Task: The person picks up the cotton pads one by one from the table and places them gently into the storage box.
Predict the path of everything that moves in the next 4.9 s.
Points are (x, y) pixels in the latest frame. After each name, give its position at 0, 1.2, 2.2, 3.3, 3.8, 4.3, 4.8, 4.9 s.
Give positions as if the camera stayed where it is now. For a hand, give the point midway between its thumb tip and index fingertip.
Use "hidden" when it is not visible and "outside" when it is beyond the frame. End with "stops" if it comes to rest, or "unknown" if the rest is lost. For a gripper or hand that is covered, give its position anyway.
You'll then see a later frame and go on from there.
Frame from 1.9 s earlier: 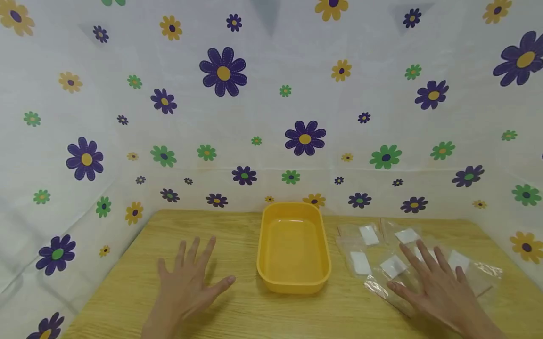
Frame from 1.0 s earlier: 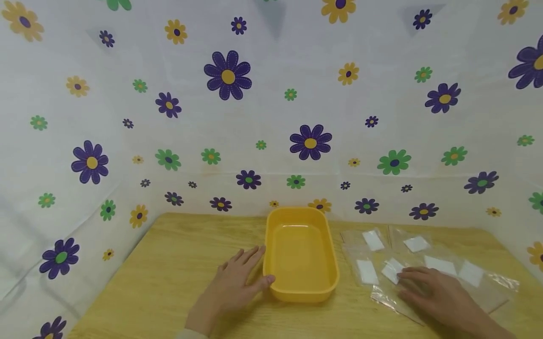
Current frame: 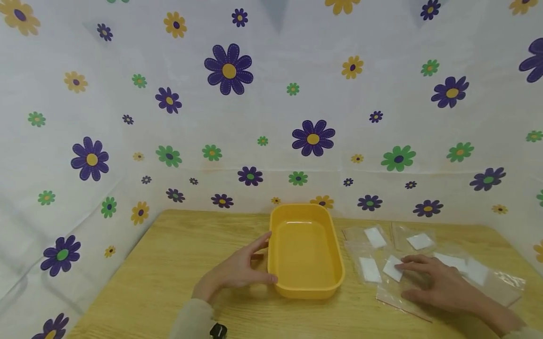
cotton pad in clear bag: (395, 270) (394, 271) (389, 271) (380, 248) (348, 235) (320, 235) (306, 242) (305, 248)
left hand: (277, 250) (290, 249) stops
right hand: (396, 279) (398, 278) (385, 273) (383, 250) (350, 235) (325, 235) (310, 239) (310, 238)

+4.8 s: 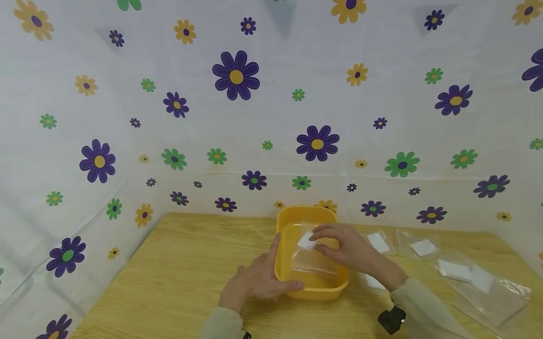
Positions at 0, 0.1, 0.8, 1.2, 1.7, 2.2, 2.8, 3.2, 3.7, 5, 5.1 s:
cotton pad in clear bag: (373, 281) (373, 281) (373, 281) (373, 281) (373, 281) (373, 281) (373, 281) (371, 273) (372, 272) (350, 243) (345, 243)
right hand: (314, 243) (314, 242) (339, 238) (357, 244) (365, 256) (363, 263) (363, 265) (366, 267) (367, 266) (347, 240) (343, 238)

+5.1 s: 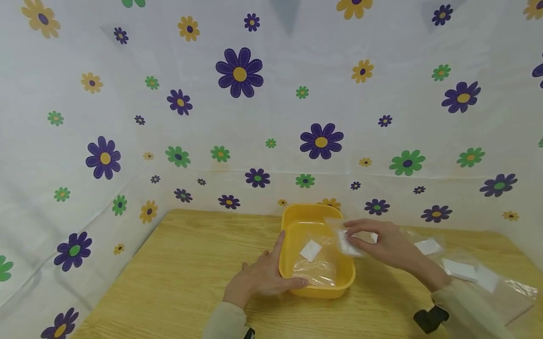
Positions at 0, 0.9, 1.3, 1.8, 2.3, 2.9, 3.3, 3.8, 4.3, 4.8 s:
cotton pad in clear bag: (348, 242) (322, 252) (322, 253) (321, 263) stops
right hand: (346, 237) (320, 247) (319, 246) (318, 245) (333, 233) (357, 229) (366, 228) (367, 235) (376, 250) (374, 248)

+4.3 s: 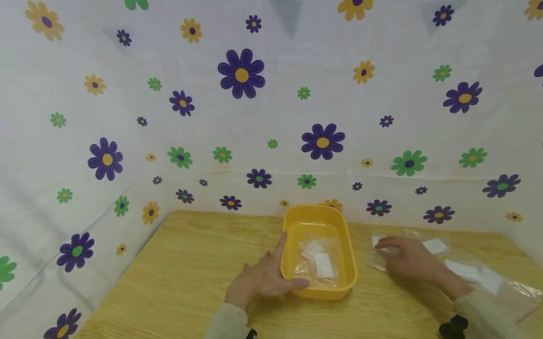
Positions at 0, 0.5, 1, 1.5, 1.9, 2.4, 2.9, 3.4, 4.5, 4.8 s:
cotton pad in clear bag: (382, 243) (383, 243) (381, 248) (383, 245) (376, 235) (357, 229) (334, 226) (320, 225) (315, 239) (315, 239)
right hand: (379, 251) (376, 249) (381, 253) (384, 247) (380, 236) (361, 228) (338, 227) (325, 227) stops

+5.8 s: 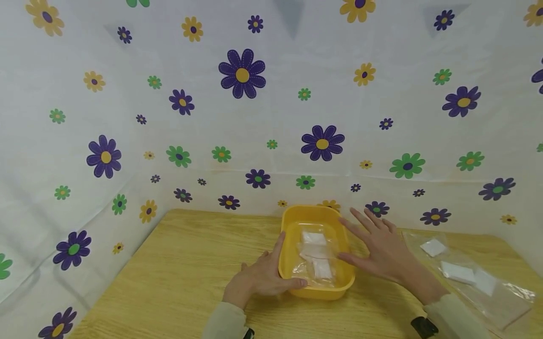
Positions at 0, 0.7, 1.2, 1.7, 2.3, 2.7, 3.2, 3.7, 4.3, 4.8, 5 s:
right hand: (338, 234) (370, 236) (394, 242) (418, 248) (440, 261) (450, 271) (450, 277) (455, 279) (459, 274) (448, 271) (450, 273)

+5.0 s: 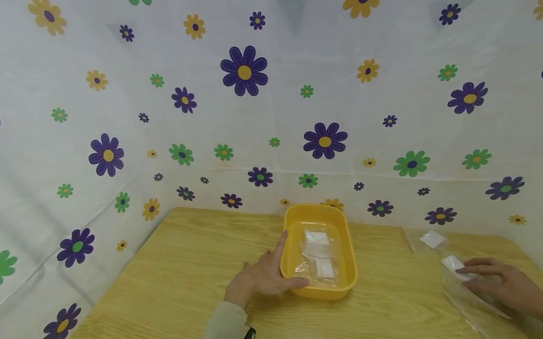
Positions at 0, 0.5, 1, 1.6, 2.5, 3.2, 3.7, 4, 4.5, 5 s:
cotton pad in clear bag: (456, 267) (457, 268) (449, 257) (422, 247) (376, 234) (346, 228) (329, 228) (321, 231) (316, 243) (318, 244)
right hand: (455, 273) (459, 274) (452, 265) (424, 255) (382, 242) (352, 237) (335, 238) (328, 239) (323, 239) (333, 238)

